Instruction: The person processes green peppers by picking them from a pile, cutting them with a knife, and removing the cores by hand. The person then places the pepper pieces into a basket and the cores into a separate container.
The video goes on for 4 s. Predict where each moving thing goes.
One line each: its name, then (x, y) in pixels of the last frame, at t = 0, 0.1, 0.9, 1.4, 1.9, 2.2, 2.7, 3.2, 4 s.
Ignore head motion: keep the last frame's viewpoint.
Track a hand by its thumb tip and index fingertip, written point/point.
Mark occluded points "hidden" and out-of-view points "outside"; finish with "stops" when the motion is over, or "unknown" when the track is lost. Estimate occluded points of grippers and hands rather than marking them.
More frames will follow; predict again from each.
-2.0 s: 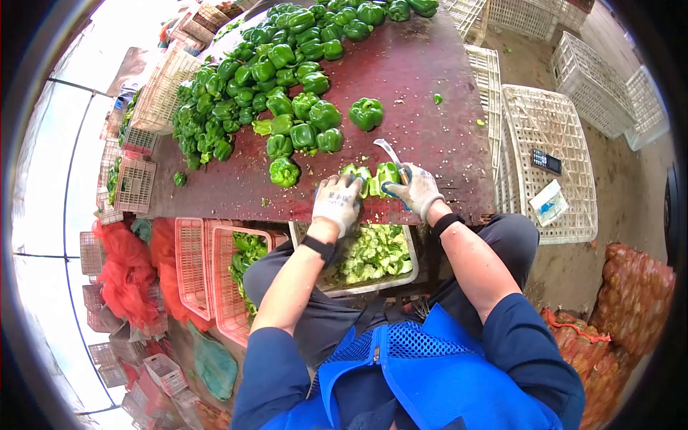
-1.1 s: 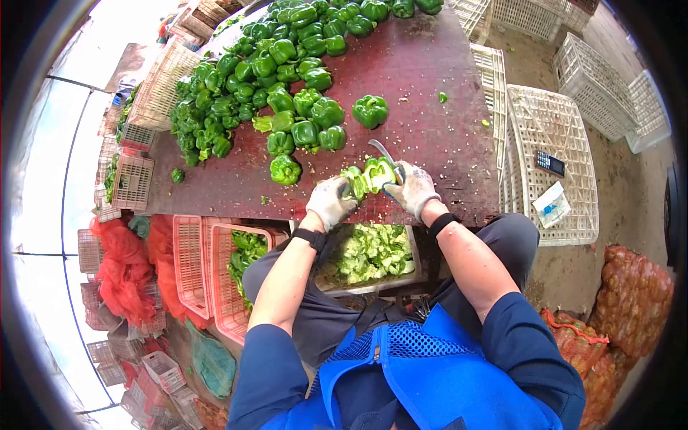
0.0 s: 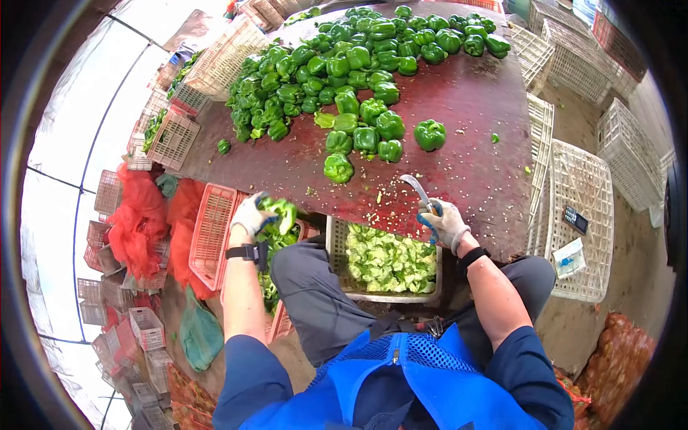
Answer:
curved knife: (421, 193) (417, 196) (419, 189) (419, 191) (412, 209) (427, 204) (442, 181) (457, 180) (447, 181)
split green pepper: (279, 213) (274, 232) hidden hidden hidden hidden hidden hidden hidden
light green bell pepper: (338, 168) (338, 168) (399, 189) (403, 189) (395, 187) (399, 192) (421, 207) (427, 195) (425, 200)
left hand: (278, 213)/(271, 192) (273, 213)/(262, 194) (398, 201)/(390, 181) (407, 201)/(396, 182) (391, 187)/(381, 180) (393, 191)/(385, 186) (409, 204)/(407, 197) (407, 189)/(404, 173) (428, 212)/(431, 201)
right hand: (420, 215)/(420, 207) (417, 217)/(416, 210) (419, 203)/(422, 196) (417, 202)/(417, 193) (415, 222)/(419, 216) (422, 220)/(428, 215) (427, 206)/(429, 203) (443, 196)/(443, 196) (435, 203)/(435, 198)

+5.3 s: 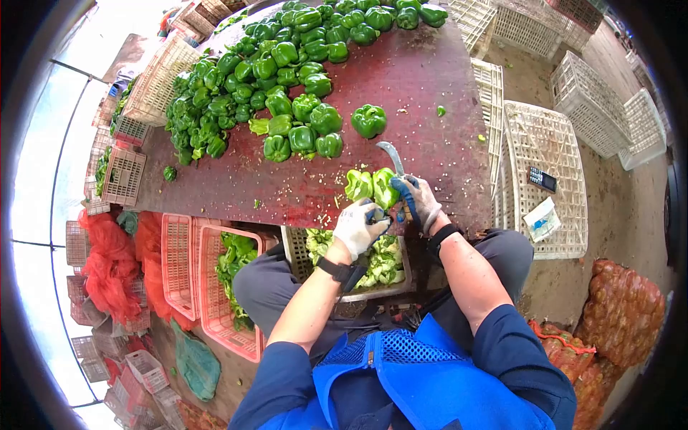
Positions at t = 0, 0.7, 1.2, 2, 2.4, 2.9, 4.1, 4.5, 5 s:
curved knife: (397, 162) (393, 167) (391, 169) (396, 163) (405, 162) (387, 176) (381, 179) (377, 195) (379, 199)
large green bell pepper: (368, 120) (368, 120) (368, 120) (368, 120) (374, 118) (349, 169) (365, 177) stops
left hand: (385, 221)/(378, 210) (389, 231)/(387, 222) (372, 192)/(360, 164) (261, 197)/(250, 178) (380, 133)/(375, 100) (346, 180)/(329, 164) (363, 192)/(352, 167) (360, 192)/(347, 166) (363, 179)/(351, 165)
right hand: (393, 179)/(391, 187) (389, 182)/(388, 190) (389, 182)/(385, 186) (390, 184)/(390, 181) (400, 179)/(397, 176) (391, 182)/(386, 184) (382, 187)/(386, 172) (379, 201)/(385, 187) (383, 210)/(388, 194)

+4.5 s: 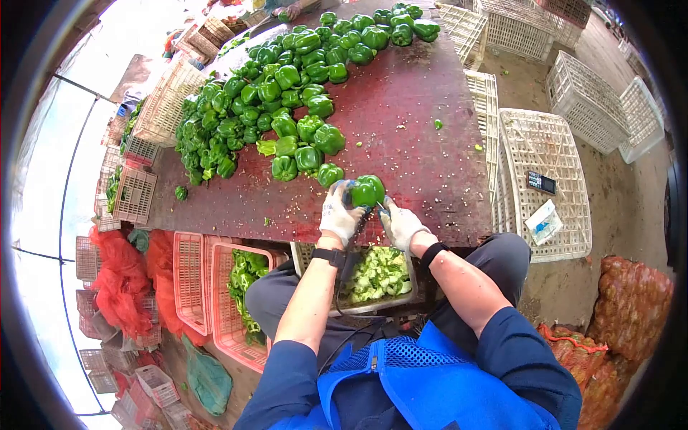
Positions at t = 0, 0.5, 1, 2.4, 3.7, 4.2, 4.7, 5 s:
curved knife: (381, 209) (382, 213) (399, 199) (390, 177) (386, 177) (366, 180) stops
large green bell pepper: (367, 191) (363, 193) (367, 201) (381, 195) (370, 198) (359, 201) stops
left hand: (364, 207)/(351, 183) (366, 194)/(355, 182) (364, 198)/(358, 188) (384, 211)/(378, 191) (361, 226)/(352, 203) (353, 225)/(350, 203) (349, 217)/(348, 204) (350, 217)/(346, 206)
right hand: (382, 215)/(388, 201) (386, 222)/(391, 208) (395, 221)/(403, 214) (387, 200)/(393, 196) (378, 205)/(389, 189) (358, 215)/(374, 184) stops

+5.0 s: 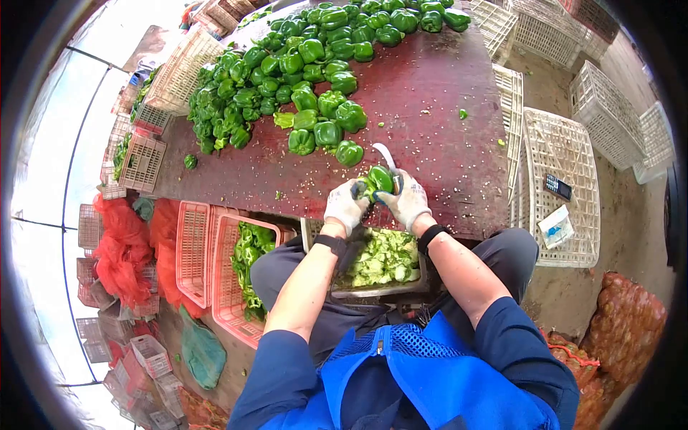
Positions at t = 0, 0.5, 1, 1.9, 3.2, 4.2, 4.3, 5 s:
curved knife: (389, 161) (389, 161) (384, 162) (382, 170) (396, 163) (388, 204) (387, 204) (400, 191)
large green bell pepper: (377, 182) (376, 180) (373, 181) (362, 198) hidden hidden hidden hidden
small green bell pepper: (349, 153) (349, 153) (349, 153) (349, 153) (351, 151) (371, 186) stops
left hand: (367, 197)/(364, 186) (364, 195)/(364, 184) (362, 201)/(364, 189) (367, 192)/(355, 177) (352, 160)/(336, 138) (371, 185)/(362, 177) stops
right hand: (379, 194)/(396, 171) (377, 191)/(392, 173) (377, 195)/(389, 174) (385, 203)/(377, 182) (392, 189)/(394, 181) (385, 213)/(387, 203) (386, 218)/(389, 207) (395, 214)/(404, 211)

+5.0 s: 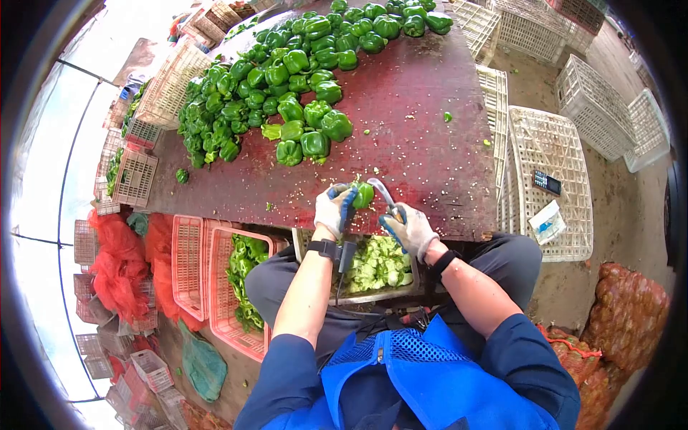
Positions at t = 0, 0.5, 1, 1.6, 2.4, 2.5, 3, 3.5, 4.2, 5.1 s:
curved knife: (387, 197) (383, 184) (385, 180) (375, 181) (371, 177) (371, 177) (379, 178) (379, 179) (367, 184) (375, 177)
left hand: (354, 189)/(353, 188) (363, 193)/(361, 195) (354, 214)/(356, 197) (361, 220)/(349, 202) (351, 216)/(354, 205) (350, 214)/(352, 204) (366, 220)/(361, 199) (372, 210)/(369, 196) (356, 207)/(350, 196) (327, 148)/(301, 130)
right hand: (383, 220)/(392, 217) (379, 206)/(385, 203) (383, 200)/(386, 201) (368, 207)/(379, 190) (361, 207)/(376, 180) (361, 205)/(375, 180) (376, 196)/(380, 192) (378, 200)/(380, 193) (372, 208)/(369, 197) (375, 199)/(376, 180)

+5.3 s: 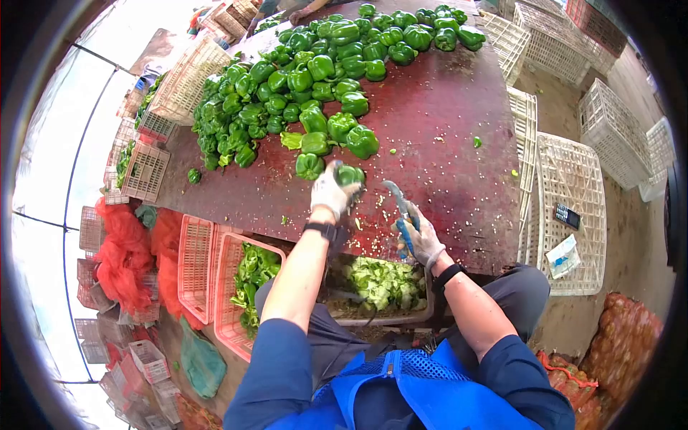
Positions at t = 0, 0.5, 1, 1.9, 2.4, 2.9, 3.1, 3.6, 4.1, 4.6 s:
curved knife: (401, 202) (389, 216) (382, 241) (402, 213) (401, 207) (396, 207) (391, 213) (389, 212) (393, 211) (386, 201)
dark green bell pepper: (348, 177) (371, 220) (368, 220) (383, 228) (376, 224) (372, 222) (374, 215) (373, 221) (373, 226) (393, 219)
left hand: (359, 188)/(339, 164) (380, 230)/(359, 208) (367, 217)/(356, 207) (382, 229)/(373, 215) (354, 223)/(355, 205) (352, 243)/(348, 219) (367, 247)/(362, 226) (382, 245)/(380, 231) (372, 254)/(378, 243) (400, 236)/(395, 215)
right hand: (400, 222)/(401, 205) (393, 229)/(393, 215) (384, 253)/(385, 238) (395, 236)/(405, 231) (398, 233)/(405, 226) (389, 235)/(402, 222) (379, 238)/(394, 222) (385, 238)/(393, 228) (389, 237)/(394, 230) (390, 236)/(391, 220)

